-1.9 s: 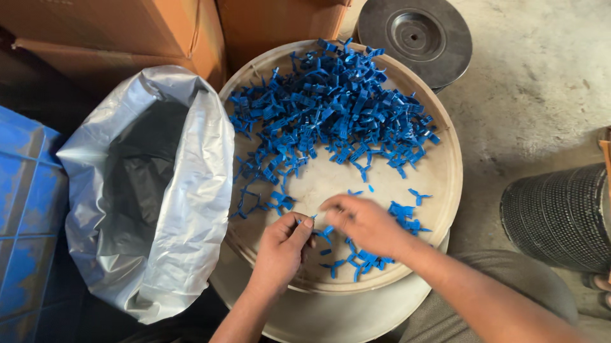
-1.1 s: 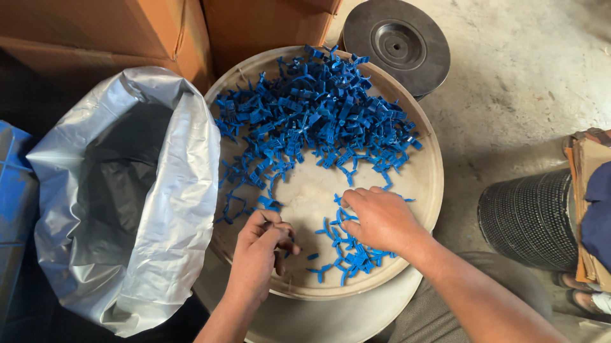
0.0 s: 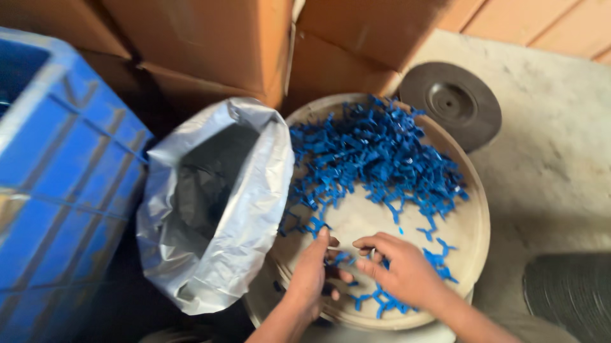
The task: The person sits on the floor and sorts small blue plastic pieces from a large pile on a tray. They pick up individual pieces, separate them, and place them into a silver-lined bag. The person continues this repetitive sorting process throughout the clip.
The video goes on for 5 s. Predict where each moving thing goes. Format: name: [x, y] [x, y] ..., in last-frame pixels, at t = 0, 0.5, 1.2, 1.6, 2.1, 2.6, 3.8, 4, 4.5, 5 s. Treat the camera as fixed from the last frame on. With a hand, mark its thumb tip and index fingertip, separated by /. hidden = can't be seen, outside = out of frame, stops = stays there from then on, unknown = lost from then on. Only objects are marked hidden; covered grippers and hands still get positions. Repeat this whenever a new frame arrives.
handful of blue plastic pieces: [338, 259] [345, 272] [320, 246] [314, 245] [328, 269] hidden [318, 256] [319, 262] [317, 260] [331, 263]
left hand: [320, 235]/[337, 248] [373, 271]/[367, 264] [341, 240]/[337, 239] [333, 240]/[330, 237] [354, 268]/[345, 256] [355, 264]/[345, 269] [338, 251]/[334, 250] [342, 259]/[337, 255] [337, 257]/[333, 250] [348, 260]/[348, 269]
right hand: [365, 262]/[362, 245] [304, 235]/[309, 213] [395, 247]/[390, 244] [404, 262]/[396, 253] [382, 259]/[374, 247] [375, 272]/[386, 277] [368, 266]/[360, 254] [361, 268]/[362, 265] [365, 262]/[364, 254] [365, 262]/[369, 255]

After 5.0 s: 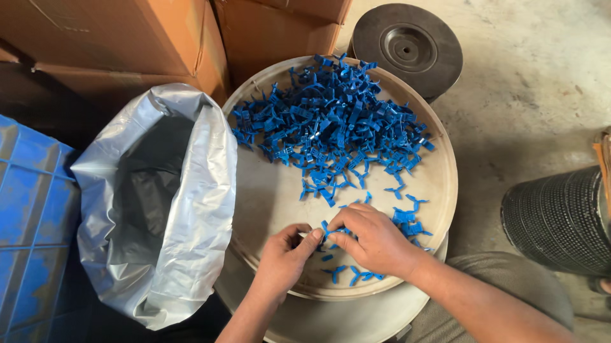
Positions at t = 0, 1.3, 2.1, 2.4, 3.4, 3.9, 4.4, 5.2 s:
handful of blue plastic pieces: [301, 240] [277, 235] [285, 230] [288, 236] [307, 227] hidden hidden [307, 245]
left hand: [318, 234]/[320, 243] [276, 208]/[276, 209] [303, 222]/[300, 223] [312, 228]/[305, 223] [313, 234]/[312, 239] unknown
right hand: [333, 236]/[337, 228] [344, 208]/[339, 183] [321, 220]/[318, 201] [331, 207]/[331, 203] [321, 229]/[308, 219] unknown

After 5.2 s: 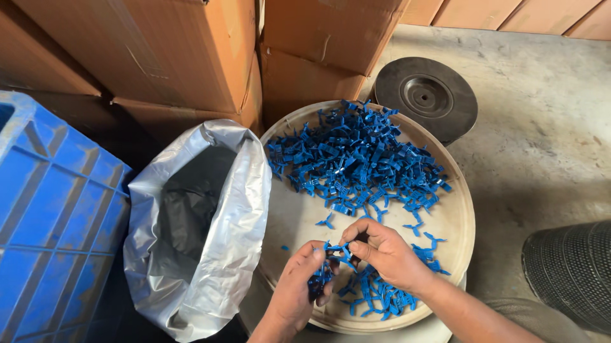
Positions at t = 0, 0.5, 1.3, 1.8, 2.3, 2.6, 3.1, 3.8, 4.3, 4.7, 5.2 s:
small heap of blue plastic pieces: [390, 286] [390, 286] [390, 286] [390, 286] [390, 286] [390, 286] [390, 286] [390, 286] [390, 286] [390, 286] [377, 298]
handful of blue plastic pieces: [323, 272] [339, 281] [184, 232] hidden hidden hidden hidden hidden hidden hidden hidden
left hand: [323, 257]/[328, 255] [337, 272]/[340, 280] [186, 214]/[173, 209] [226, 217]/[186, 206] [294, 236]/[288, 224] [296, 241]/[289, 231] [300, 247]/[293, 236] [315, 251]/[311, 252] [307, 239]/[311, 253] [307, 243]/[314, 253] [302, 244]/[310, 251]
right hand: [352, 246]/[346, 241] [350, 258]/[352, 264] [364, 230]/[365, 203] [373, 226]/[364, 220] [337, 251]/[332, 218] [329, 291]/[322, 272] [334, 258]/[331, 229] [353, 266]/[351, 255] [363, 230]/[363, 215] [335, 262]/[331, 233] [358, 300]/[348, 267]

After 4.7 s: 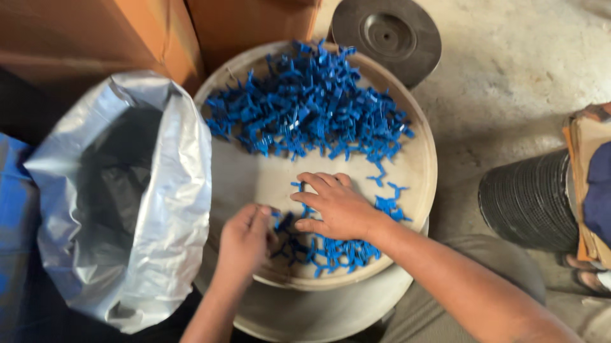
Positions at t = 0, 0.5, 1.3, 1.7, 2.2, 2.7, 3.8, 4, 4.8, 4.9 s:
small heap of blue plastic pieces: [348, 243] [345, 258] [358, 238] [358, 238] [356, 255] [387, 292] [387, 292] [387, 292] [348, 270] [348, 269]
small handful of blue plastic pieces: [273, 216] [273, 222] [173, 212] [127, 208] hidden hidden hidden hidden hidden hidden
left hand: [268, 209]/[276, 219] [261, 212]/[271, 218] [135, 198]/[129, 199] [140, 206]/[129, 205] [122, 196]/[110, 196] [254, 231]/[242, 219] [315, 274]/[304, 252] stops
right hand: [300, 227]/[294, 197] [325, 262]/[315, 230] [335, 283]/[327, 274] [346, 321]/[329, 318] [269, 247]/[264, 220] [304, 294]/[290, 250] [326, 328]/[325, 320] [367, 226]/[366, 213] [379, 240]/[355, 226] [377, 243]/[353, 226]

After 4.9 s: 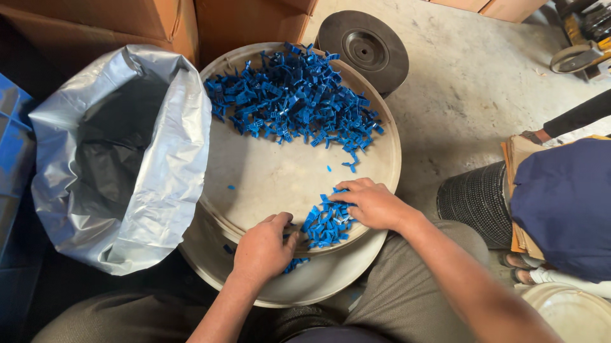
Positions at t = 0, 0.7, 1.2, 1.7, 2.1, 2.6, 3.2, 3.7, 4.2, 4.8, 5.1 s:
small heap of blue plastic pieces: [328, 221] [322, 218] [324, 227] [324, 227] [333, 215] [298, 229] [312, 225] [309, 231] [304, 253] [312, 220] [312, 220]
left hand: [296, 235]/[289, 221] [297, 234]/[288, 220] [291, 225]/[283, 212] [273, 199]/[283, 205] [167, 173]/[167, 180] [223, 198]/[195, 179] [305, 210]/[293, 194] [301, 207]/[292, 196] [310, 258]/[302, 243] [279, 254]/[282, 224] [283, 251]/[277, 223]
right hand: [352, 214]/[331, 200] [342, 223]/[335, 211] [316, 201]/[317, 196] [304, 203]/[302, 191] [341, 208]/[343, 170] [314, 251]/[305, 214] [315, 241]/[310, 208] [319, 245]/[312, 208] [324, 287]/[315, 264] [328, 287]/[320, 276] [318, 266]/[319, 252]

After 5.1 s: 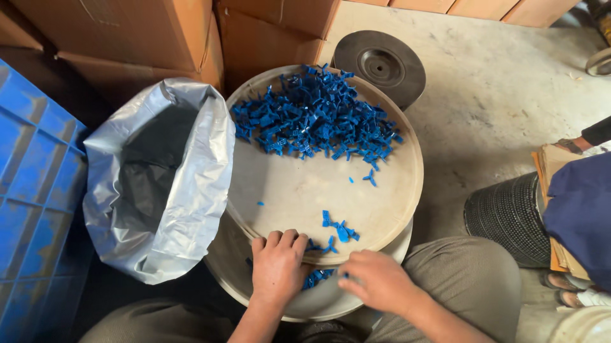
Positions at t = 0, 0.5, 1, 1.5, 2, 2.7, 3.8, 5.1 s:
large pile of blue plastic pieces: [313, 114] [313, 114] [313, 114] [313, 114] [313, 114] [322, 136] [315, 145] [300, 142]
small heap of blue plastic pieces: [334, 233] [320, 246] [319, 246] [337, 254] hidden hidden hidden hidden
left hand: [308, 266]/[302, 239] [302, 259]/[304, 229] [303, 260]/[313, 226] [312, 257]/[310, 218] [302, 258]/[309, 232] [286, 257]/[269, 248] [313, 226]/[305, 185] [311, 222]/[311, 214]
right hand: [343, 282]/[344, 268] [316, 258]/[316, 237] [320, 260]/[320, 240] [340, 265]/[340, 255] [352, 265]/[350, 253] [380, 186]/[396, 148] [366, 170]/[375, 153] [334, 198]/[343, 173]

